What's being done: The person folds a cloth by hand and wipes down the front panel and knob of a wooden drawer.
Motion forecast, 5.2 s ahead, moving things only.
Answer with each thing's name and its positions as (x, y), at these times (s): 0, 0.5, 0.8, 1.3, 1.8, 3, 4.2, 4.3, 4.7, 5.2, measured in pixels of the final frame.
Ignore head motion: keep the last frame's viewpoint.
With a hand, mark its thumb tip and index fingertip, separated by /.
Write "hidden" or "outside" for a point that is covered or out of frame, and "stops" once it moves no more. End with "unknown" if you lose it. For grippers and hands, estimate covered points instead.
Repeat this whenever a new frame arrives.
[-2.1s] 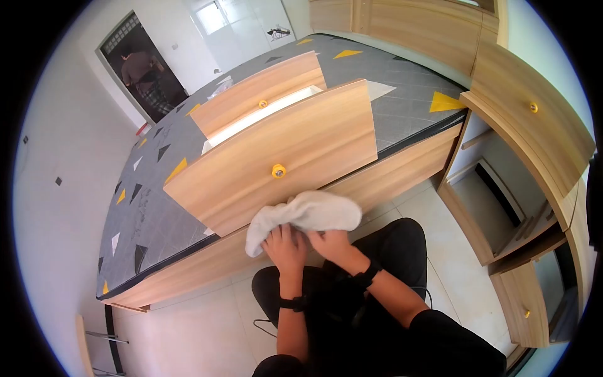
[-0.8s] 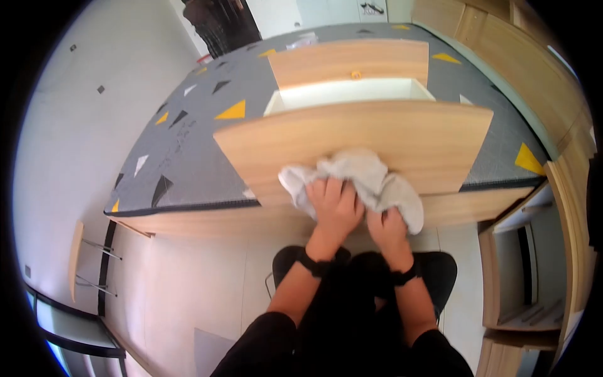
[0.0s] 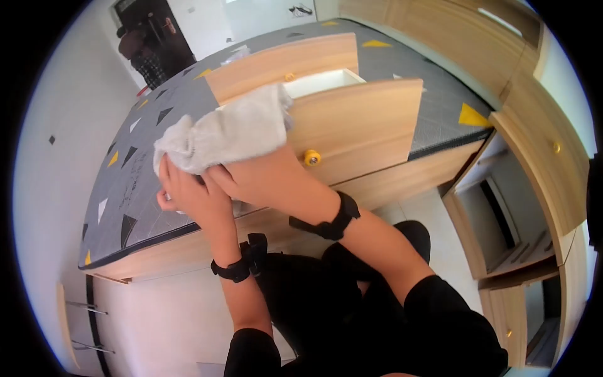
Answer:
light grey cleaning cloth: (226, 130) (329, 97) (317, 135) (300, 180) (294, 154) (263, 196) (326, 172) (303, 178) (254, 195) (277, 194)
left hand: (209, 155)/(189, 138) (315, 122)/(303, 102) (305, 148)/(303, 130) (286, 197)/(286, 183) (273, 161)/(272, 148) (255, 213)/(253, 200) (321, 186)/(319, 186) (293, 195)/(291, 194) (246, 214)/(244, 209) (263, 209)/(262, 205)
right hand: (215, 154)/(208, 134) (331, 109)/(323, 84) (312, 166)/(313, 135) (293, 198)/(289, 180) (294, 163)/(289, 149) (271, 200)/(266, 186) (336, 175)/(337, 154) (309, 182)/(310, 162) (254, 199)/(251, 185) (286, 191)/(283, 179)

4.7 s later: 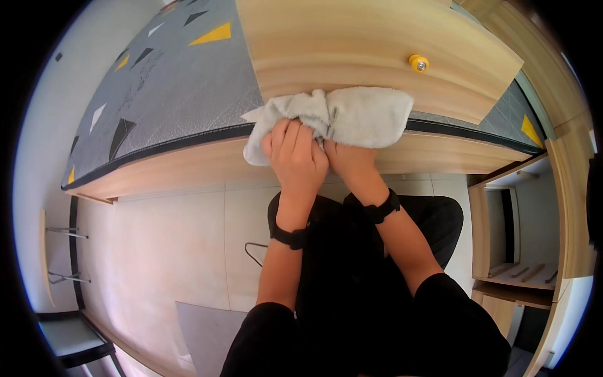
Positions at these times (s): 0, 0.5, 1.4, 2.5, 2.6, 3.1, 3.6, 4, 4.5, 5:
light grey cleaning cloth: (328, 117) (360, 126) (383, 158) (421, 141) (419, 142) (372, 149) (305, 157) (415, 149) (386, 153) (264, 162)
left hand: (308, 139)/(309, 132) (334, 138)/(336, 134) (357, 178)/(362, 169) (406, 157)/(415, 146) (402, 157)/(411, 146) (354, 163)/(357, 157) (294, 161)/(284, 143) (406, 166)/(407, 158) (370, 166)/(366, 170) (236, 165)/(227, 165)
right hand: (325, 123)/(328, 103) (371, 126)/(376, 110) (376, 170)/(378, 153) (435, 151)/(441, 140) (430, 151)/(437, 139) (378, 160)/(379, 144) (307, 164)/(303, 142) (428, 159)/(432, 143) (395, 164)/(397, 147) (271, 172)/(268, 148)

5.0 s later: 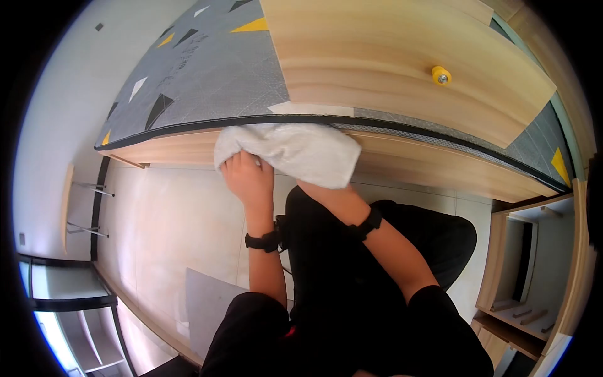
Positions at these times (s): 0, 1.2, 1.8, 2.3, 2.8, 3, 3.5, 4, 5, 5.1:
light grey cleaning cloth: (287, 151) (424, 147) (428, 149) (409, 141) (318, 127) (324, 132) (387, 147) (425, 35) (420, 41) (423, 45)
left hand: (262, 149)/(253, 149) (433, 166)/(432, 155) (401, 158)/(405, 151) (377, 135)/(382, 127) (283, 133)/(286, 116) (294, 138)/(294, 118) (365, 153)/(364, 134) (411, 11)/outside (408, 78)/(407, 35) (407, 91)/(410, 50)
right hand: (293, 161)/(293, 138) (443, 171)/(452, 158) (439, 167)/(446, 155) (420, 154)/(428, 137) (322, 132)/(317, 121) (331, 139)/(330, 119) (404, 173)/(417, 152) (456, 22)/(472, 16) (465, 66)/(475, 41) (458, 89)/(466, 66)

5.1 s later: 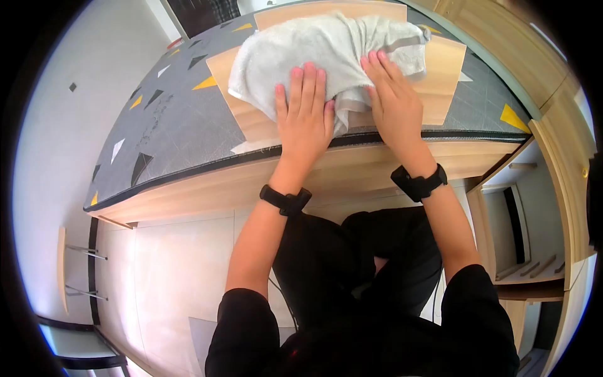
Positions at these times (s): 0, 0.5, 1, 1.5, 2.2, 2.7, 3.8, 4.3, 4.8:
light grey cleaning cloth: (330, 61) (358, 150) (349, 109) (351, 129) (359, 127) (353, 127) (349, 150) (339, 162) (313, 160)
left hand: (331, 103)/(322, 70) (350, 144)/(335, 116) (357, 94)/(346, 75) (364, 132)/(359, 107) (356, 109)/(337, 79) (345, 144)/(331, 118) (357, 147)/(338, 117) (334, 160)/(325, 138) (331, 162)/(323, 144)
right hand: (367, 85)/(366, 64) (369, 156)/(374, 140) (336, 104)/(343, 72) (356, 128)/(360, 113) (379, 116)/(380, 98) (371, 141)/(375, 122) (349, 153)/(353, 131) (347, 139)/(347, 122) (321, 148)/(315, 133)

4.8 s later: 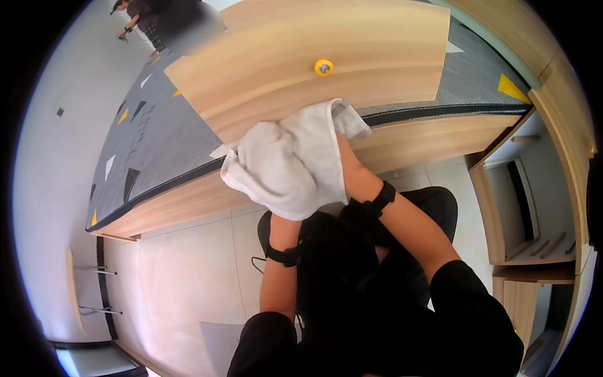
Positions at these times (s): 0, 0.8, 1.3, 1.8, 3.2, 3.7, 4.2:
light grey cleaning cloth: (292, 158) (415, 139) (392, 138) (303, 164) (342, 212) (327, 220) (324, 205)
left hand: (312, 157)/(301, 139) (431, 137)/(430, 118) (390, 143)/(389, 118) (303, 168)/(289, 144) (319, 205)/(312, 189) (311, 213)/(307, 200) (270, 200)/(270, 193)
right hand: (298, 144)/(290, 129) (435, 121)/(440, 103) (394, 125)/(404, 101) (303, 147)/(305, 123) (368, 230)/(361, 215) (355, 228)/(346, 212) (407, 193)/(393, 174)

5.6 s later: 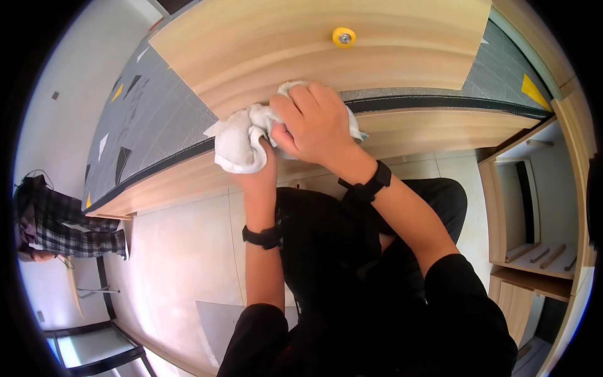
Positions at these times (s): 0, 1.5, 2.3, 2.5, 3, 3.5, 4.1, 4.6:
light grey cleaning cloth: (269, 130) (331, 65) (340, 101) (340, 104) (317, 111) (243, 130) (385, 105) (408, 134)
left hand: (253, 125)/(252, 107) (319, 55)/(313, 38) (344, 101)/(341, 90) (345, 102)/(341, 85) (311, 106)/(307, 105) (245, 128)/(238, 117) (384, 113)/(387, 93) (307, 111)/(318, 104)
right hand: (284, 117)/(280, 102) (341, 35)/(346, 22) (364, 86)/(376, 79) (364, 89)/(376, 82) (326, 97)/(334, 83) (254, 122)/(252, 107) (445, 89)/(450, 82) (512, 123)/(499, 117)

